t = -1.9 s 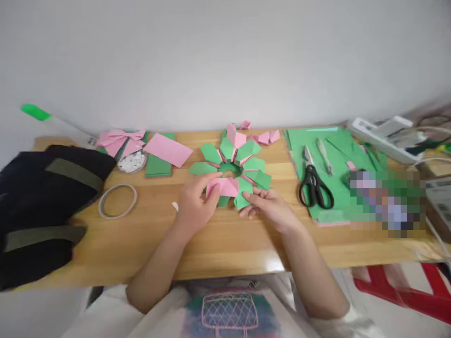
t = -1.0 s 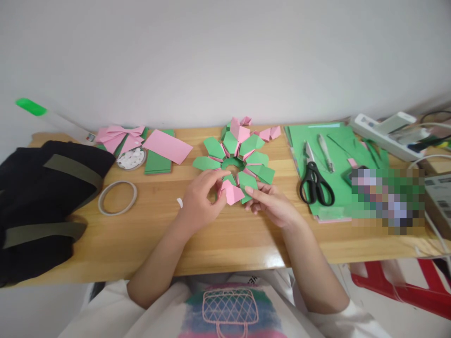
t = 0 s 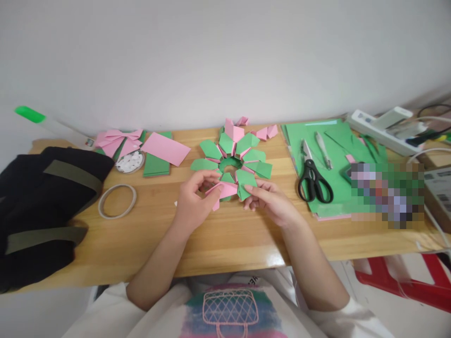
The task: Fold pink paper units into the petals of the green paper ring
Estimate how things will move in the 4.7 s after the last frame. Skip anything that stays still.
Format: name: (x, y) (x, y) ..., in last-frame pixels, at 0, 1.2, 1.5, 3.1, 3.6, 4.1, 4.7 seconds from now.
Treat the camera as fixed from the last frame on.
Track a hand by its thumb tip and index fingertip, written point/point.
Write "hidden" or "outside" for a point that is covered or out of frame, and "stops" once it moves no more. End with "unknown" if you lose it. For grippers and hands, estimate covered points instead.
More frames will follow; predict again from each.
green paper ring with petals: (230, 166) (230, 168) (229, 167) (236, 191) (238, 196) (229, 195) (230, 194)
folded pink paper unit: (222, 192) (225, 202) (227, 202) (189, 180) (201, 160) (191, 156) (203, 149)
left hand: (222, 186)/(219, 180) (223, 198)/(224, 190) (223, 199)/(225, 191) (188, 168)/(188, 172) (208, 155)/(204, 159) (198, 155)/(193, 156) (207, 153)/(207, 151)
right hand: (244, 187)/(246, 194) (241, 190)/(243, 193) (240, 190)/(243, 195) (270, 201)/(266, 201) (272, 204)/(268, 205) (254, 213)/(258, 220) (251, 206)/(248, 212)

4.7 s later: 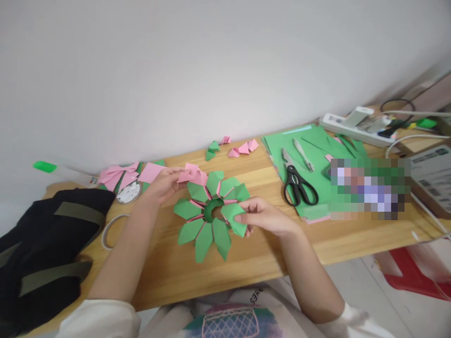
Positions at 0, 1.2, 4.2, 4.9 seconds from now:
green paper ring with petals: (214, 210) (232, 224) (229, 197) (229, 195)
folded pink paper unit: (189, 173) (204, 296) hidden (200, 220)
left hand: (193, 176)/(193, 173) (204, 272)/(216, 274) unknown
right hand: (231, 220)/(233, 225) (241, 192)/(244, 188) (243, 203)/(247, 208) (355, 192)/(363, 187)

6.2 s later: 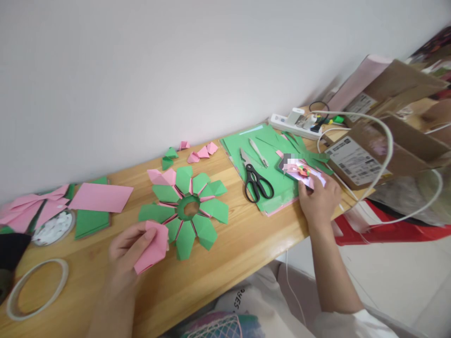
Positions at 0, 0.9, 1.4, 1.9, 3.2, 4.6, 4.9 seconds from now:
folded pink paper unit: (152, 247) (153, 245) (155, 245) (164, 249) (176, 308) (186, 281) (188, 251)
left hand: (159, 229)/(159, 235) (160, 229)/(159, 233) (162, 229)/(161, 232) (166, 232)/(165, 232) (179, 301)/(180, 288) (188, 275)/(187, 275) (184, 243)/(186, 248)
right hand: (301, 181)/(308, 174) (300, 181)/(310, 175) (300, 182)/(310, 175) (299, 182)/(306, 174) (306, 221)/(308, 214) (216, 231)/(219, 237) (203, 225)/(213, 234)

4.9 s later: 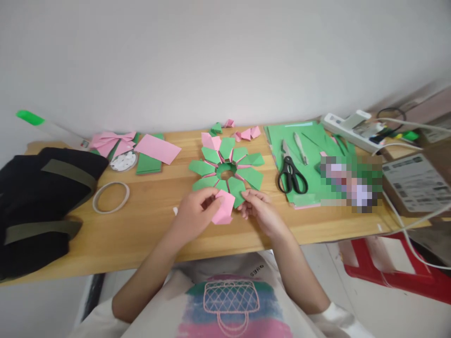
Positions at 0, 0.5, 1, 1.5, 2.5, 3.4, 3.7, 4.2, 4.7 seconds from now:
folded pink paper unit: (223, 207) (221, 195) (220, 190) (222, 191) (223, 193) (223, 192) (221, 196) (223, 192) (224, 184)
left hand: (222, 200)/(220, 206) (219, 188)/(220, 186) (212, 187)/(213, 180) (214, 189)/(215, 183) (217, 190)/(220, 185) (218, 191)/(226, 185) (221, 192)/(227, 182) (217, 191)/(219, 175) (216, 195)/(217, 174)
right hand: (241, 191)/(244, 203) (233, 194)/(235, 201) (233, 196)/(235, 204) (230, 194)/(233, 202) (235, 190)/(235, 204) (231, 197)/(236, 203) (231, 198)/(237, 204) (238, 190)/(237, 204) (240, 189)/(237, 203)

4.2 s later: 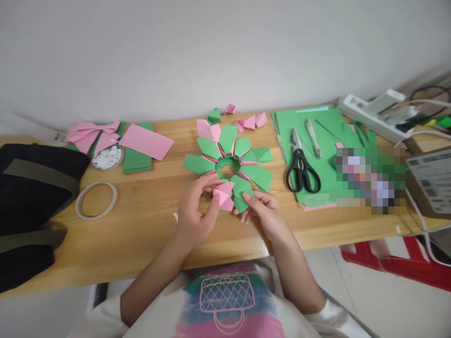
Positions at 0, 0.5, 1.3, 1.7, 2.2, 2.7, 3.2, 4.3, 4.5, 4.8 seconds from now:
folded pink paper unit: (224, 196) (225, 187) (223, 201) (224, 211) (228, 211) (229, 214) (229, 219) (226, 217) stops
left hand: (217, 195)/(219, 176) (216, 198)/(217, 175) (216, 200)/(223, 194) (224, 216)/(222, 208) (230, 216)/(226, 209) (241, 240)/(227, 207) (216, 221)/(225, 224) stops
right hand: (242, 194)/(240, 208) (244, 192)/(241, 207) (241, 196)/(242, 210) (240, 200)/(241, 211) stops

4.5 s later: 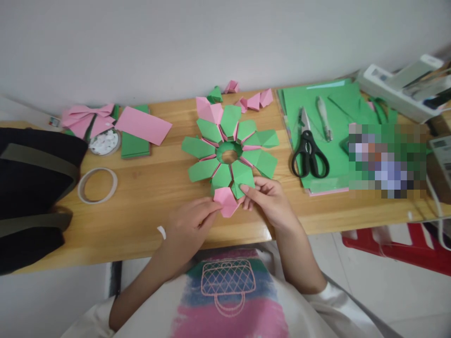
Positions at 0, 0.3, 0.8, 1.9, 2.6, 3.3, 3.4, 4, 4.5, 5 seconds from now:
folded pink paper unit: (226, 201) (227, 200) (230, 198) (230, 178) (221, 183) stops
left hand: (215, 208)/(221, 210) (217, 208)/(225, 210) (222, 208)/(228, 205) (218, 187)/(221, 193) (212, 192)/(217, 188) (215, 192)/(219, 189) (216, 192)/(219, 188) (218, 194)/(219, 189) stops

